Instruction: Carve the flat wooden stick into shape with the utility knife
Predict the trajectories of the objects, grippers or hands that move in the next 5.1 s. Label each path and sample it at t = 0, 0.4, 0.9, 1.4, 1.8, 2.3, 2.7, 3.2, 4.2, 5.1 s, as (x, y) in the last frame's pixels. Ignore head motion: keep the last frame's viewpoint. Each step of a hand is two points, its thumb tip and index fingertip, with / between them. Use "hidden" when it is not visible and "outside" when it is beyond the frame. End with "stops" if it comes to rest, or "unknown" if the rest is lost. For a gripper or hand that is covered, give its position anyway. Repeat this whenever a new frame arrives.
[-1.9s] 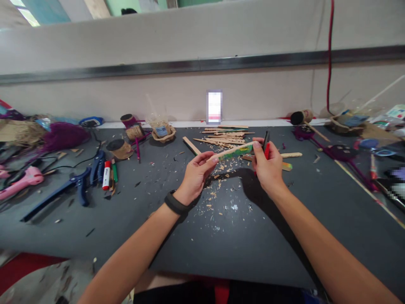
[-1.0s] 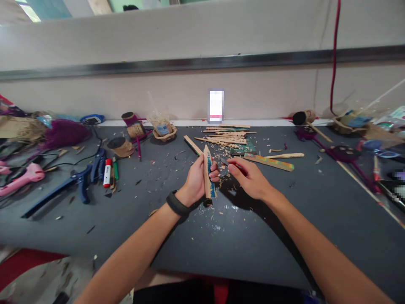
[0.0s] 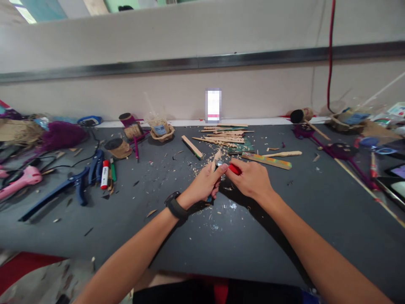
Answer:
flat wooden stick with blue and green paint: (215, 167) (210, 167) (211, 175) (210, 175) (211, 176) (212, 171) (214, 165) (212, 165) hidden (211, 173)
red utility knife: (234, 168) (232, 168) (239, 165) (238, 165) (237, 166) (234, 169) (233, 169) (235, 167) (232, 169) (240, 162)
left hand: (230, 165)/(221, 175) (228, 164)/(219, 175) (211, 153)/(220, 170) (210, 159)/(220, 169) (213, 158)/(221, 172) (214, 164)/(215, 174) (224, 160)/(219, 171) (222, 160)/(219, 171) unknown
right hand: (225, 166)/(232, 174) (222, 163)/(233, 171) (226, 160)/(237, 172) (224, 161)/(233, 171) (223, 162)/(232, 170) (220, 167)/(234, 177) (222, 168)/(233, 176) (223, 164)/(233, 171) (220, 166)/(231, 176) (230, 154)/(233, 168)

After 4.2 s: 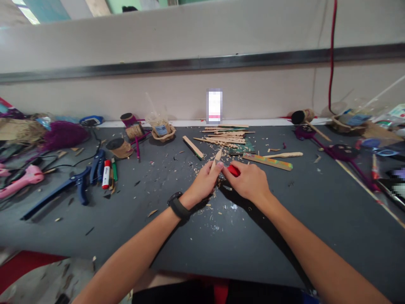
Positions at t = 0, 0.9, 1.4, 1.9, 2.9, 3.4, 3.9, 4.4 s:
red utility knife: (233, 170) (241, 162) (239, 168) (235, 172) (236, 169) (232, 171) (239, 166) (234, 172)
right hand: (221, 167)/(232, 177) (231, 155)/(234, 168) (224, 166)/(233, 176) (222, 170)/(232, 179) (225, 167)/(234, 177) (223, 169)/(231, 179) (226, 162)/(236, 173) (223, 171)/(234, 180)

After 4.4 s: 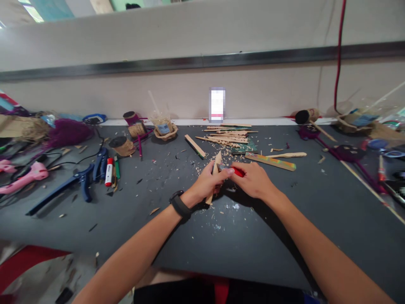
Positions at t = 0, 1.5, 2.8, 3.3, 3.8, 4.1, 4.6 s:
red utility knife: (237, 171) (237, 173) (234, 173) (235, 175) (233, 171) (242, 166) (242, 164)
left hand: (237, 171)/(224, 169) (240, 173)/(225, 177) (243, 175)/(227, 179) (244, 182)/(225, 184) (241, 177)/(229, 180) (232, 167)/(219, 170) (227, 163)/(222, 165)
right hand: (225, 171)/(236, 180) (227, 172)/(235, 180) (223, 171)/(237, 181) (223, 174)/(236, 186) (225, 168)/(235, 176) (229, 161)/(241, 173) (229, 162)/(238, 169)

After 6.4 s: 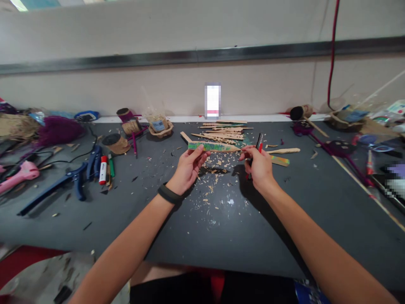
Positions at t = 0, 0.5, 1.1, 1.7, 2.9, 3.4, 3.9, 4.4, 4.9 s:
flat wooden stick with blue and green paint: (213, 147) (214, 148) (218, 149) (214, 162) stops
red utility knife: (259, 148) (252, 149) (254, 147) (242, 159) (233, 167) (232, 170) (230, 168) (236, 164) (232, 169)
left hand: (204, 146)/(202, 148) (207, 148)/(204, 147) (212, 153)/(212, 148) (215, 159)/(216, 167) (232, 170)/(223, 171) (236, 170)/(226, 176) (231, 169)/(223, 172) (230, 165)/(219, 167) (233, 171)/(220, 167)
right hand: (244, 146)/(243, 150) (238, 143)/(236, 149) (238, 142)/(240, 145) (234, 147)/(230, 154) (221, 167)/(228, 177) (223, 169)/(232, 177) (223, 164)/(233, 172) (225, 163)/(238, 174) (223, 170)/(233, 179)

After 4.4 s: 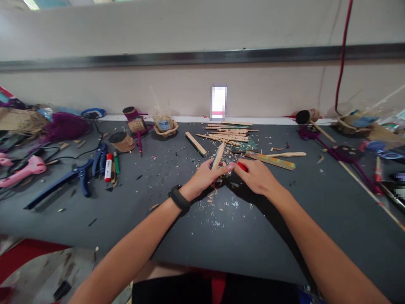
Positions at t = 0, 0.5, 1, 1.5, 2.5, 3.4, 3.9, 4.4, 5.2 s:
red utility knife: (241, 166) (236, 171) (235, 169) (243, 163) (235, 169) (235, 173) (236, 171) (235, 174) (234, 174)
left hand: (236, 167)/(224, 168) (239, 173)/(225, 169) (233, 167)/(225, 171) (229, 170)/(224, 168) (233, 169)/(226, 176) (240, 171)/(225, 173) (239, 170)/(227, 175) (240, 175)/(227, 176) (240, 177)/(224, 172)
right hand: (230, 165)/(242, 176) (227, 172)/(237, 181) (226, 165)/(237, 173) (231, 160)/(242, 172) (227, 167)/(236, 175) (227, 174)/(234, 181) (229, 170)/(234, 177) (228, 175)/(234, 182) (228, 174)/(234, 182)

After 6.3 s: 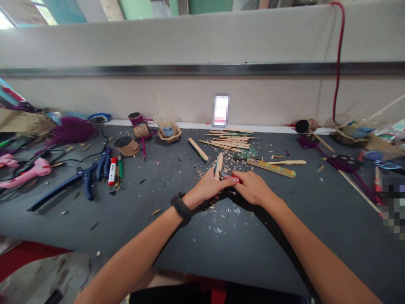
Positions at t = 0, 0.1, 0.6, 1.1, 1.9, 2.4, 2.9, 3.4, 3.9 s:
red utility knife: (236, 178) (236, 177) (243, 170) (243, 170) (239, 173) (237, 175) (234, 175) (243, 168) (240, 171)
left hand: (241, 181)/(227, 182) (240, 181)/(228, 180) (222, 167)/(225, 164) (223, 166)/(224, 162) (224, 166)/(224, 166) (236, 176)/(226, 174) (236, 174)/(227, 177) (233, 169)/(224, 174) unknown
right hand: (229, 179)/(235, 186) (229, 178)/(236, 186) (232, 168)/(238, 170) (231, 168)/(237, 174) (229, 171)/(228, 174) (228, 174)/(225, 175) (228, 175)/(226, 170) (234, 164)/(237, 164) (229, 168)/(232, 172)

